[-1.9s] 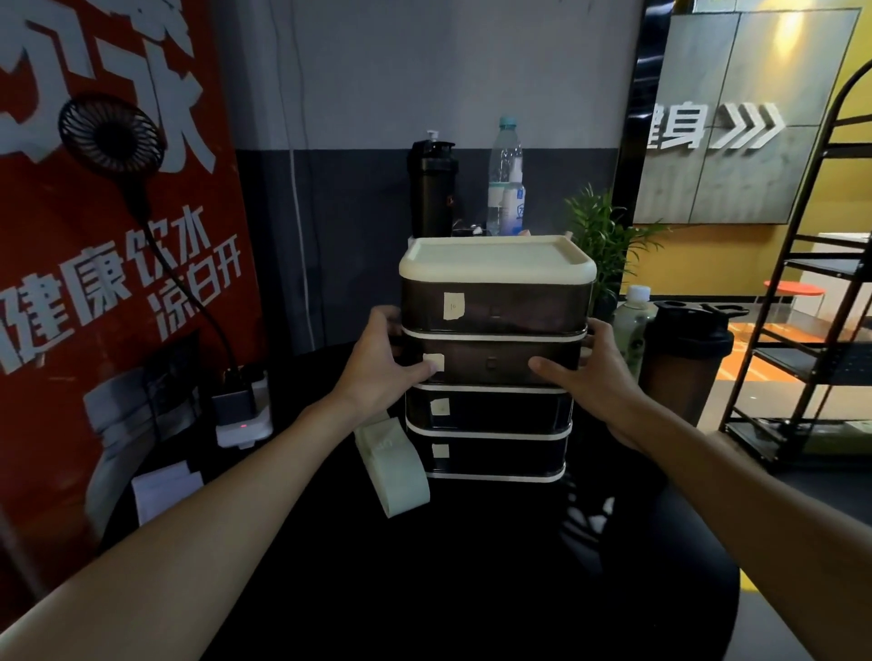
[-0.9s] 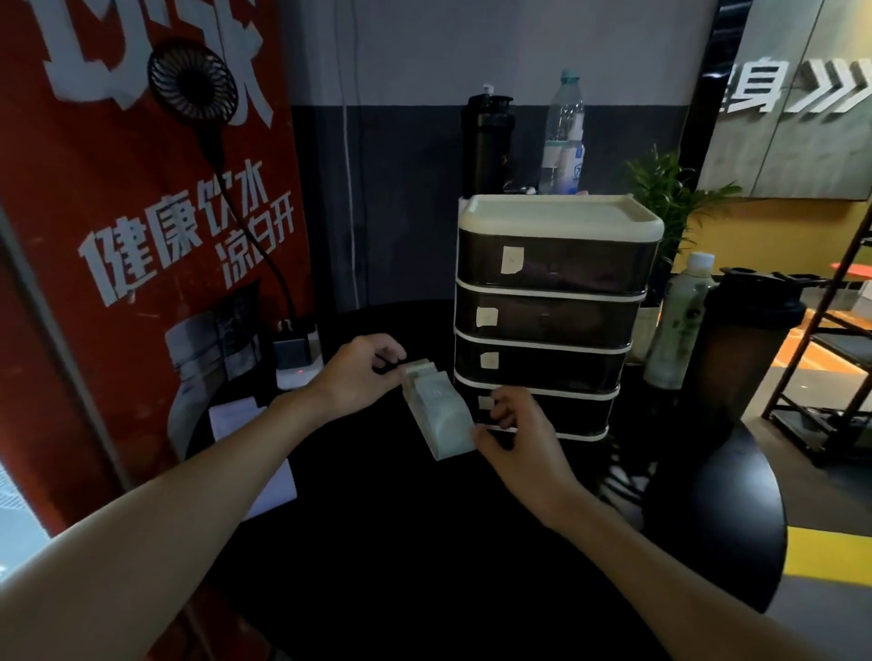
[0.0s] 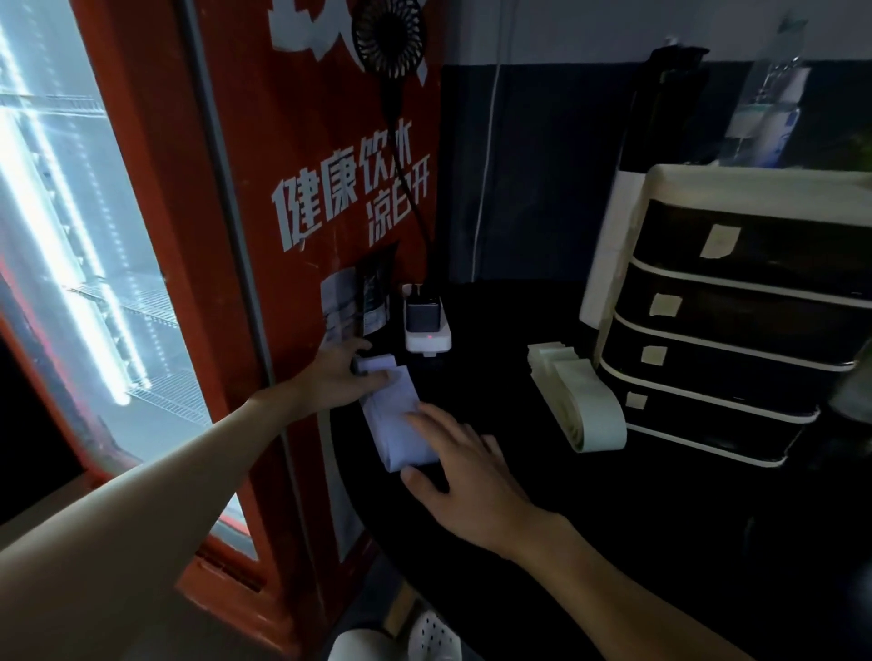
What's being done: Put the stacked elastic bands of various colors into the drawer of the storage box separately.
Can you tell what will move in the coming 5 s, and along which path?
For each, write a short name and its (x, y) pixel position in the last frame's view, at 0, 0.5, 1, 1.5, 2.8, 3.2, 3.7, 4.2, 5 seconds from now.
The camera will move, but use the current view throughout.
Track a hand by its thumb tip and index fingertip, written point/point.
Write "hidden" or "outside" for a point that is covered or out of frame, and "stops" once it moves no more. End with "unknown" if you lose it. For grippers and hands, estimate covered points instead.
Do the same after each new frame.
stack of purple elastic bands: (395, 413) (393, 411) (402, 412) (636, 483) (771, 624) (759, 620) (748, 605) (738, 590) (719, 578)
left hand: (392, 375)/(370, 346) (389, 381)/(386, 361) (398, 372)/(398, 341) (573, 401)/(557, 324) (682, 622)/(678, 534) (648, 592)/(676, 530) (663, 585)/(672, 530) (667, 568)/(662, 500) (652, 524)/(656, 492)
right hand: (403, 465)/(404, 406) (403, 471)/(403, 413) (407, 454)/(439, 388) (576, 494)/(574, 451) (751, 631)/(756, 562) (753, 640)/(779, 568) (772, 625)/(793, 566) (788, 613)/(822, 542) (781, 584)/(799, 541)

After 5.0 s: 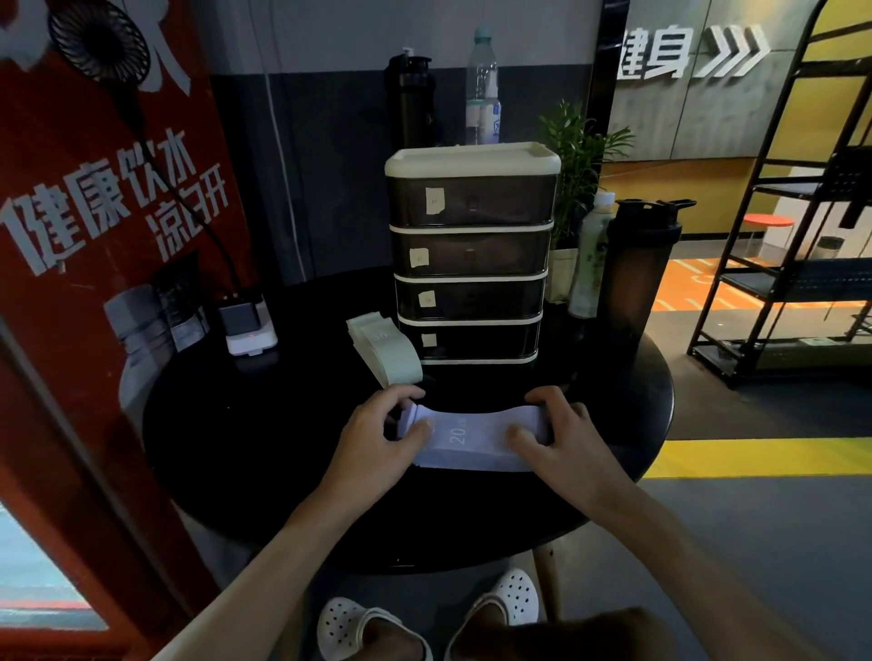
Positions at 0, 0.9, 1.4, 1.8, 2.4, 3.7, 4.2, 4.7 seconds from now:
stack of purple elastic bands: (473, 438) (485, 441) (485, 441) (485, 441) (485, 441) (476, 437) (477, 443) (482, 460)
dark translucent drawer with label: (469, 300) (469, 300) (469, 300) (474, 297) (483, 320) (488, 330) stops
left hand: (428, 419)/(427, 395) (428, 344)/(424, 331) (431, 314)/(410, 285) (432, 318)/(421, 290) (434, 337)/(423, 312) (459, 416)/(448, 412) (450, 444)/(448, 413) (462, 475)/(449, 416)
right hand: (511, 427)/(522, 397) (523, 377)/(519, 359) (497, 296)/(532, 263) (506, 306)/(535, 261) (528, 333)/(565, 275) (477, 425)/(499, 416) (500, 451)/(519, 419) (503, 478)/(512, 417)

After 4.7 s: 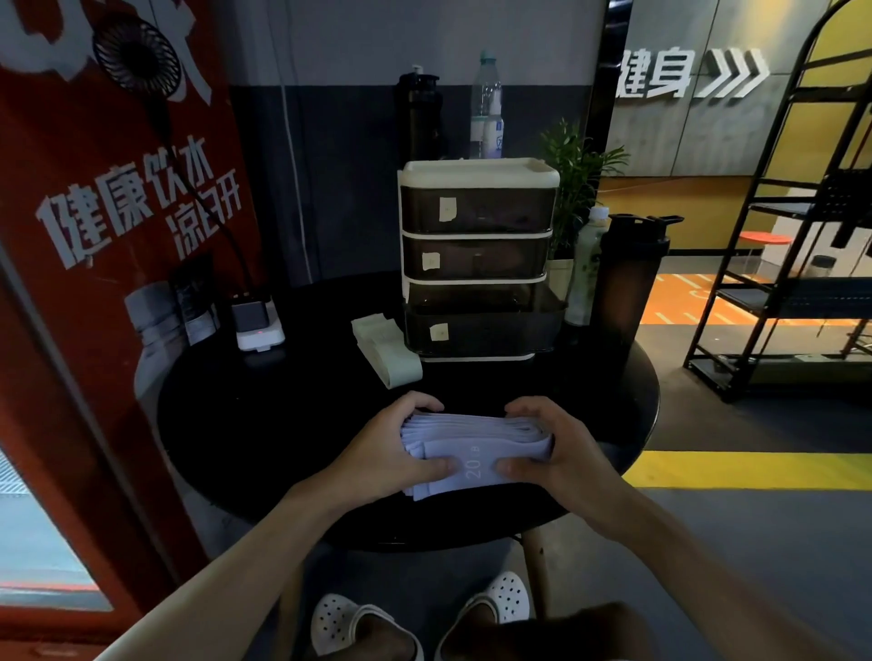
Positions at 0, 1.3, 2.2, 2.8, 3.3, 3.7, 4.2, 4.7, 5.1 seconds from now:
stack of purple elastic bands: (476, 451) (468, 439) (487, 264) (488, 288) (484, 286) (477, 271) stops
dark translucent drawer with label: (484, 331) (484, 331) (484, 331) (484, 331) (484, 331) (485, 331) (484, 331) (478, 312) (474, 301)
left hand: (457, 464)/(446, 410) (443, 442)/(444, 402) (462, 283)/(459, 261) (463, 316)/(456, 296) (451, 301)/(427, 270) (459, 334)/(422, 266) (441, 333)/(409, 260) (437, 308)/(416, 267) (435, 302)/(407, 262)
right hand: (494, 467)/(505, 412) (494, 442)/(497, 394) (511, 278)/(523, 259) (501, 305)/(515, 291) (510, 314)/(517, 283) (527, 308)/(538, 259) (531, 327)/(544, 266) (516, 305)/(535, 262) (510, 295)/(533, 269)

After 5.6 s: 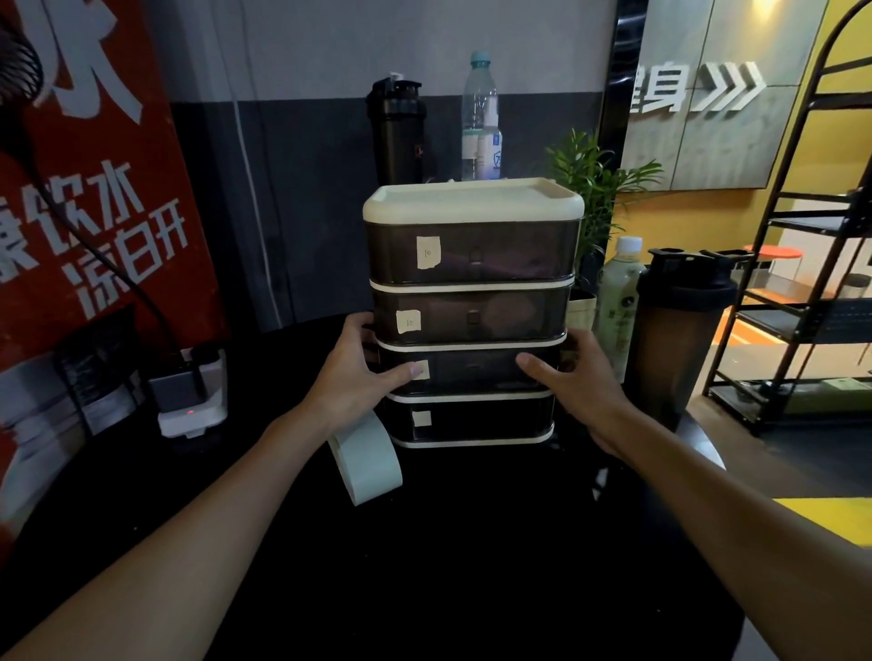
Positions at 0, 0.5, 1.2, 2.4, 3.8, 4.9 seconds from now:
stack of pale green elastic bands: (365, 457) (359, 446) (351, 440) (432, 513) (466, 618) (459, 604)
left hand: (419, 366)/(384, 315) (347, 405)/(338, 383) (359, 415)/(348, 395) (445, 499)/(404, 388) outside/(418, 549) (408, 577)/(377, 524)
right hand: (519, 353)/(547, 332) (400, 484)/(405, 441) (358, 496)/(362, 437) (434, 568)/(444, 494) outside/(491, 535) (525, 590)/(539, 545)

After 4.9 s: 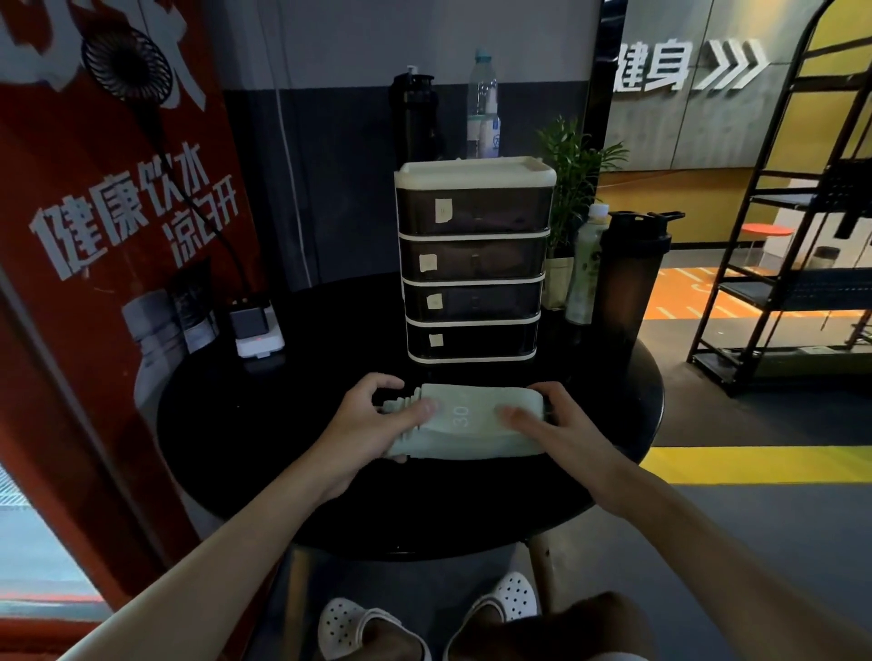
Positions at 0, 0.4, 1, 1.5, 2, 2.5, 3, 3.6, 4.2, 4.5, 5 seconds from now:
stack of pale green elastic bands: (465, 423) (473, 439) (482, 442) (484, 442) (484, 442) (484, 442) (484, 442) (504, 443) (511, 445) (480, 448) (481, 440)
dark translucent drawer with label: (473, 341) (473, 341) (473, 341) (474, 339) (473, 339) (475, 358) (476, 375) stops
left hand: (434, 404)/(411, 385) (445, 418)/(428, 408) (451, 405)/(452, 393) (440, 345)/(423, 325) (443, 349)/(425, 319) (436, 365)/(426, 337) (430, 370)/(416, 338) (505, 437)/(509, 425) (509, 430)/(506, 418) (492, 410)/(497, 354) (460, 398)/(482, 398)
right hand: (505, 409)/(516, 396) (516, 416)/(518, 415) (531, 404)/(524, 399) (525, 336)/(534, 331) (508, 338)/(527, 323) (523, 358)/(559, 323) (532, 373)/(564, 334) (611, 438)/(637, 403) (594, 404)/(609, 351) (497, 422)/(525, 340) (516, 395)/(515, 364)

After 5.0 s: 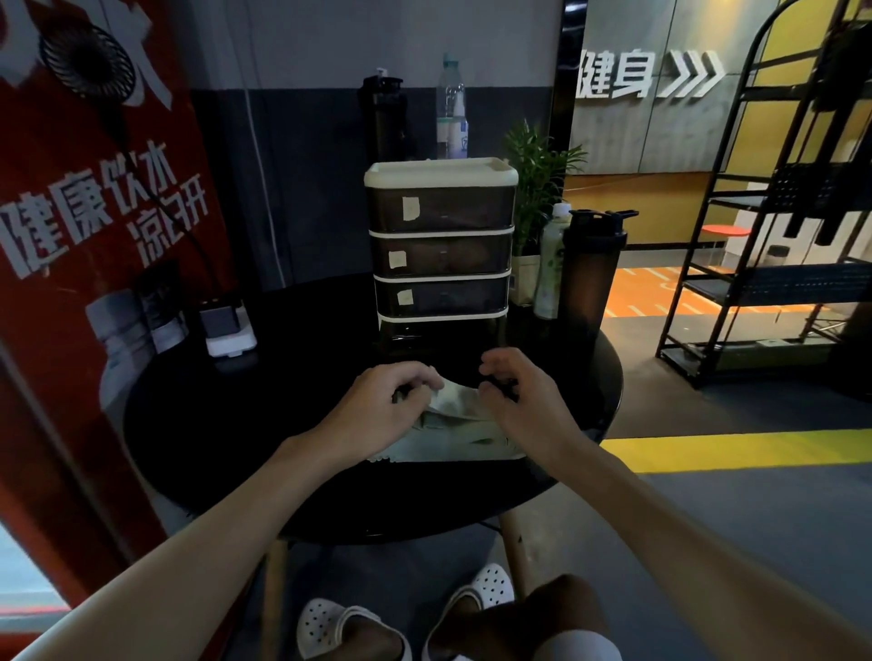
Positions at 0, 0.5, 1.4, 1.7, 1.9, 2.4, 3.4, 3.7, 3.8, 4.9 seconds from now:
stack of pale green elastic bands: (448, 427) (444, 429) (447, 426) (444, 426) (441, 423) (440, 427) (450, 312) (449, 328) (449, 331) (444, 340)
left hand: (427, 387)/(448, 387) (426, 396)/(416, 380) (435, 450)/(429, 393) (427, 457)/(415, 390) (430, 459)/(411, 381) (418, 451)/(410, 401) (433, 330)/(416, 291) (433, 341)/(413, 304) (434, 343)/(416, 309) (409, 374)/(386, 311)
right hand: (480, 383)/(480, 354) (456, 409)/(466, 399) (458, 450)/(466, 387) (462, 448)/(477, 394) (456, 444)/(470, 395) (463, 445)/(471, 404) (462, 318)/(483, 290) (466, 338)/(491, 304) (467, 340)/(490, 308) (498, 360)/(501, 293)

